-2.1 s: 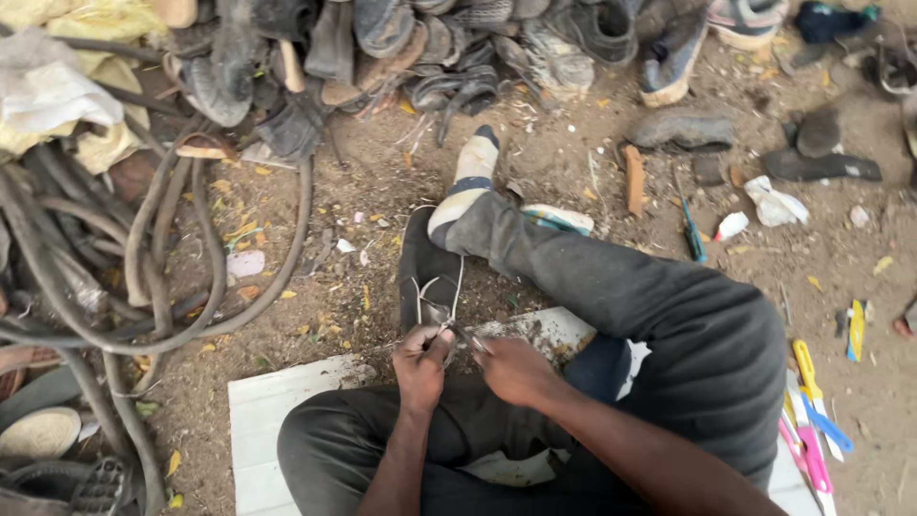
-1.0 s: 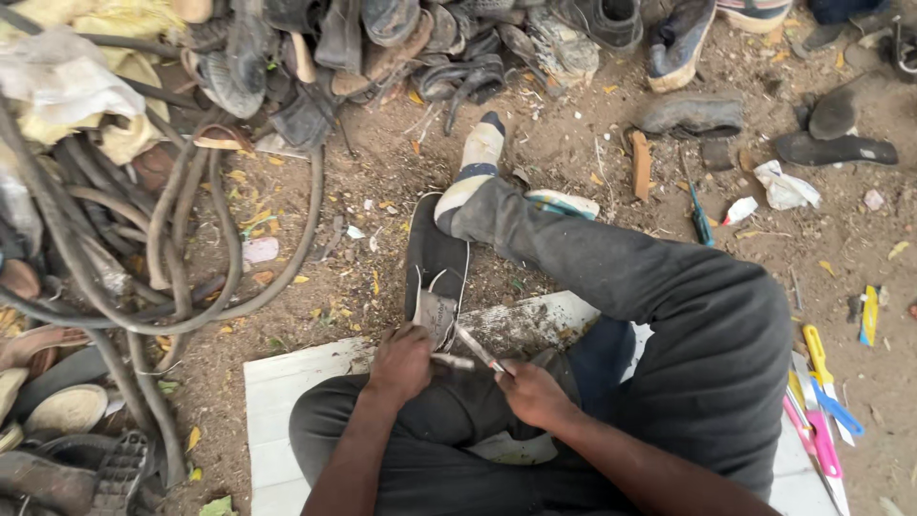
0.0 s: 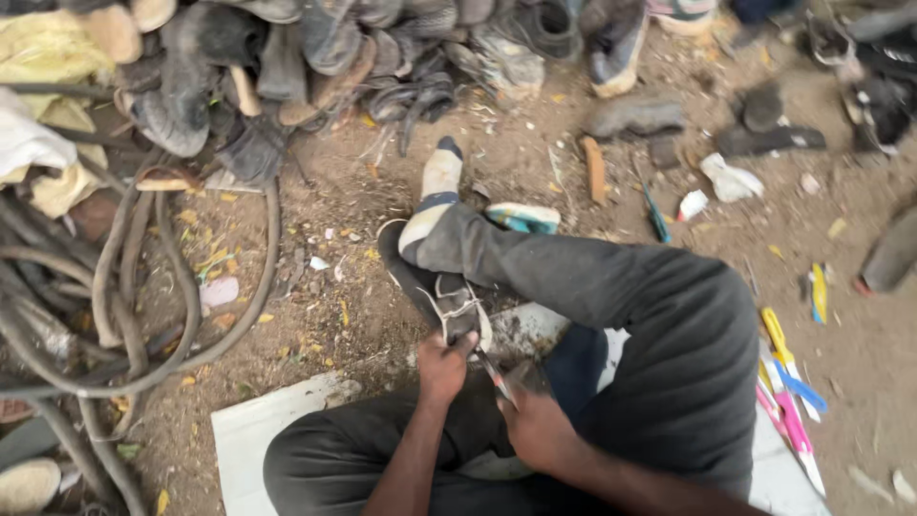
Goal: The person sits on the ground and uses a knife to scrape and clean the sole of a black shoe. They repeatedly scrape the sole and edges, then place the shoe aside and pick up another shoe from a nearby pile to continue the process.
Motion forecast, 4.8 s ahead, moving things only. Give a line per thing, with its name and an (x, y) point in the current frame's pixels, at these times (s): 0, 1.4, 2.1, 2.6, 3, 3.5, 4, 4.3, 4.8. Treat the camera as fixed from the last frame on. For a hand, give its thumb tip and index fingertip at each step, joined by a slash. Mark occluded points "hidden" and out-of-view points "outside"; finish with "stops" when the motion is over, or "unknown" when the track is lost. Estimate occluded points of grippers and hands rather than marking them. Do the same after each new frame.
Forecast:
knife with orange and black handle: (497, 380) (474, 372) (459, 325) (436, 353) (459, 381) (466, 348) (436, 366) (420, 391) (419, 413)
black shoe with white trim: (436, 287) (429, 279) (379, 333) (376, 333) (366, 340) (379, 330) (379, 326) (376, 324) (370, 317)
left hand: (475, 332)/(474, 321) (437, 330)/(447, 323) (419, 294)/(420, 301) (380, 304)/(386, 312) (349, 307)/(352, 303) (427, 318)/(415, 305) (406, 324)/(400, 323) (395, 325)/(391, 321) (373, 316)/(364, 319)
right hand: (497, 392)/(494, 370) (470, 380)/(471, 391) (461, 336)/(464, 329) (437, 366)/(440, 364) (464, 399)/(467, 395) (474, 362)/(472, 354) (431, 367)/(432, 353) (411, 388)/(405, 363) (431, 432)/(432, 425)

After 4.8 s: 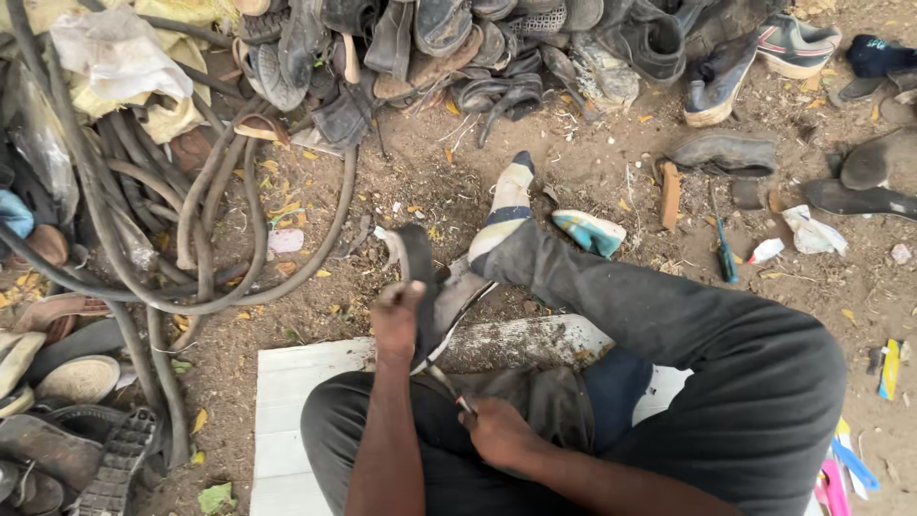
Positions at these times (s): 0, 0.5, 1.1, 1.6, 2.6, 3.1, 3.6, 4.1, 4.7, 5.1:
knife with orange and black handle: (456, 396) (491, 341) (513, 384) (519, 391) (499, 300) (468, 268) (491, 329) (500, 365) (479, 364) (547, 352)
black shoe with white trim: (427, 294) (460, 269) (462, 296) (475, 296) (459, 319) (468, 330) (465, 334) (439, 365) (415, 434) (423, 367)
left hand: (430, 294)/(421, 295) (480, 303)/(462, 322) (483, 309)/(487, 323) (480, 314)/(485, 315) (461, 278)/(442, 272) (459, 277)/(445, 279) (446, 286)/(430, 290) (434, 350)/(417, 350) (482, 422)/(471, 426) (405, 340)/(394, 339)
right hand: (464, 416)/(466, 410) (491, 351)/(494, 350) (516, 395)/(516, 377) (508, 407)/(516, 390) (500, 307)/(500, 295) (478, 292)/(476, 279) (488, 326)/(486, 314) (506, 374)/(503, 363) (522, 380)/(507, 366) (553, 364)/(570, 372)

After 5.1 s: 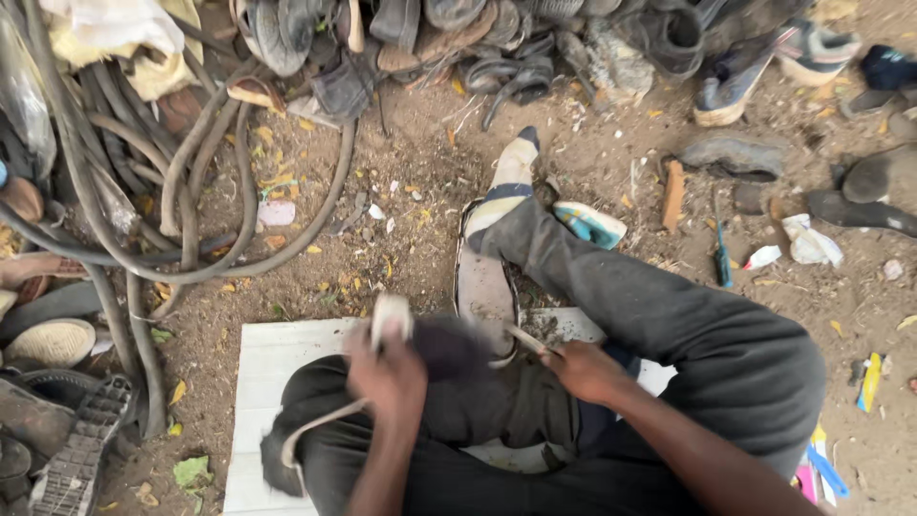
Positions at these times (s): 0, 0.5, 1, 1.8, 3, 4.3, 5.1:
knife with orange and black handle: (533, 344) (517, 327) (514, 355) (566, 274) (563, 222) (480, 309) (479, 333)
black shoe with white trim: (408, 351) (420, 322) (572, 147) (901, 89) stops
pale shoe sole: (486, 287) (486, 287) (486, 287) (444, 320) hidden hidden hidden
dusty dark grey shoe: hidden hidden hidden hidden (480, 253) (462, 274) (457, 278)
left hand: (393, 323)/(381, 321) (455, 307)/(439, 271) (703, 163)/(678, 89) (410, 316)/(403, 323) (457, 311)/(438, 288) (446, 313)/(453, 297) (447, 314)/(446, 307)
right hand: (539, 356)/(555, 365) (515, 340)/(524, 342) (513, 366)/(509, 353) (558, 308)/(571, 310) (515, 249)/(528, 246) (494, 334)/(502, 328) (485, 351)/(492, 335)

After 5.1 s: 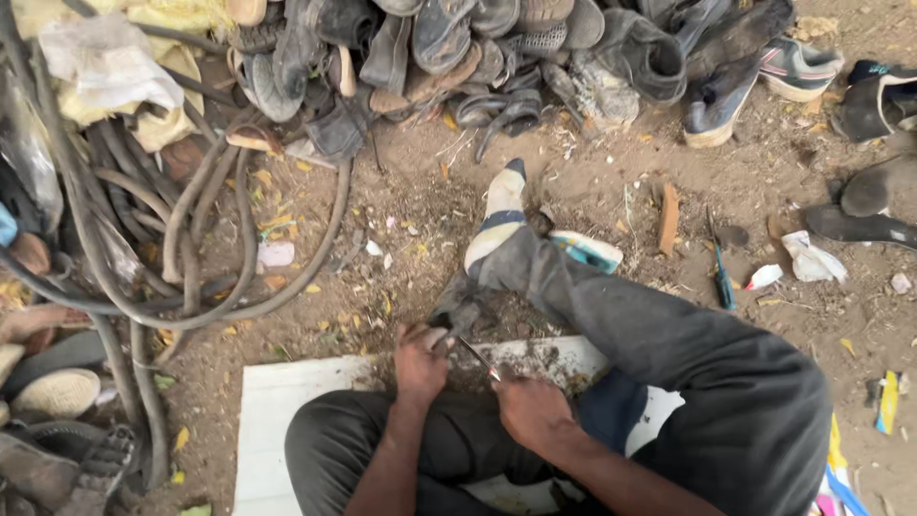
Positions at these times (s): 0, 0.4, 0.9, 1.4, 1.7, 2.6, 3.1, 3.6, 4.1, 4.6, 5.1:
knife with orange and black handle: (483, 363) (484, 368) (507, 368) (515, 397) (509, 400) (488, 389) (515, 415) (514, 343) (490, 365) (486, 340) (492, 377)
dusty dark grey shoe: (458, 308) (463, 313) (485, 322) (498, 324) (499, 325) (522, 318) (469, 336) (458, 316) stops
left hand: (450, 345)/(448, 338) (454, 345)/(447, 337) (493, 356)/(496, 349) (498, 352)/(503, 342) (489, 341)/(496, 335) (532, 321)/(532, 318) (505, 357)/(512, 352) (480, 300)/(477, 303) (464, 291)/(463, 291) (445, 285)/(443, 284) (476, 323)/(461, 311)
right hand: (489, 381)/(496, 364) (477, 370)/(482, 374) (503, 381)/(502, 387) (504, 416)/(512, 412) (502, 408)/(508, 404) (493, 406)/(490, 411) (514, 428)/(521, 446) (522, 371)/(519, 364) (490, 371)/(490, 366) (491, 364)/(498, 366) (489, 382)/(494, 386)

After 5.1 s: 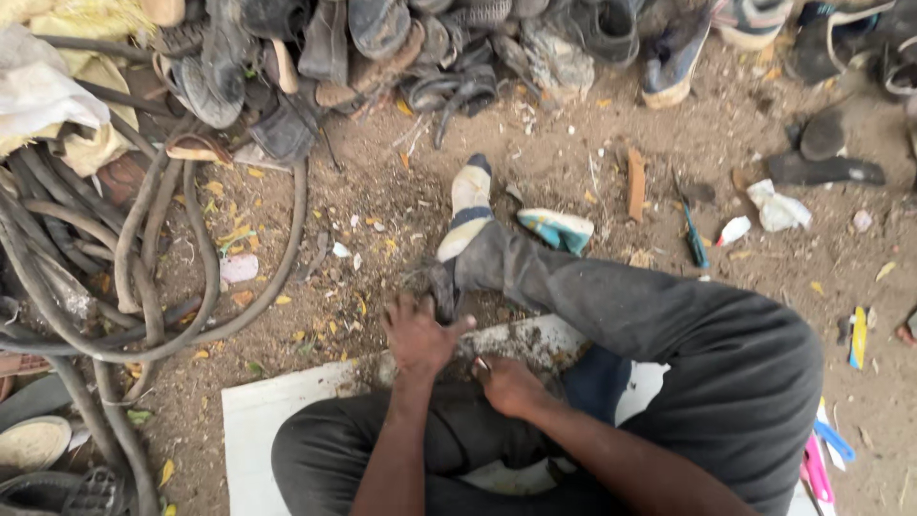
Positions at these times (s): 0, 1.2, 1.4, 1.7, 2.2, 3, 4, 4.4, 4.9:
knife with orange and black handle: (479, 363) (501, 400) (486, 384) (494, 391) (444, 297) (502, 366) (485, 362) (485, 363) (505, 300)
dusty dark grey shoe: (437, 308) (464, 324) (463, 328) (447, 332) (444, 331) (351, 373) (423, 303) (367, 262) hidden
dark shoe sole: hidden (470, 336) (470, 336) (470, 336) (470, 336) (470, 336) (470, 336) (470, 336) (441, 326)
left hand: (456, 311)/(439, 300) (426, 309)/(439, 301) (428, 310)/(436, 302) (433, 324)/(402, 325) (442, 320)/(431, 328) (368, 350)/(348, 348) (428, 299)/(406, 313) (415, 262)/(375, 245) (443, 313)/(403, 310)
right hand: (476, 368)/(481, 371) (496, 419)/(508, 408) (483, 408)/(492, 392) (506, 410)/(509, 398) (468, 332)/(464, 319) (514, 386)/(508, 366) (490, 381)/(482, 366) (498, 382)/(492, 365) (513, 336)/(517, 307)

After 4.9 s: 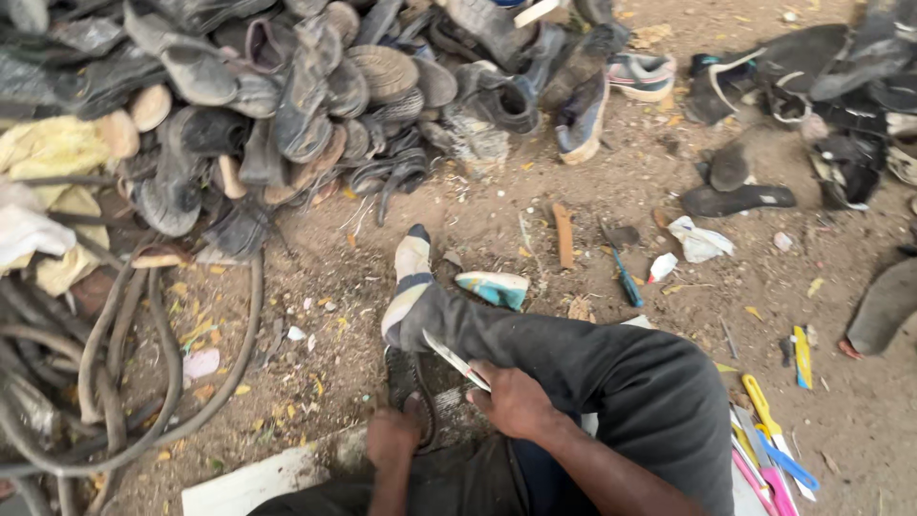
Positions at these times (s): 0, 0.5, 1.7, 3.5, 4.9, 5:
knife with orange and black handle: (458, 363) (494, 264) (515, 378) (402, 237) (453, 364) (495, 368)
brown sandal: (308, 169) (308, 169) (312, 178) (358, 394) outside outside
blue and grey sneaker: hidden hidden hidden (378, 201) outside outside
left hand: (410, 381)/(371, 383) (271, 485)/(260, 488) (345, 177)/(322, 176) (372, 378)/(373, 371) stops
right hand: (469, 398)/(472, 368) (500, 288)/(511, 269) (520, 381)/(528, 364) (369, 257)/(378, 240) (446, 414)/(452, 410) (482, 412)/(494, 409)

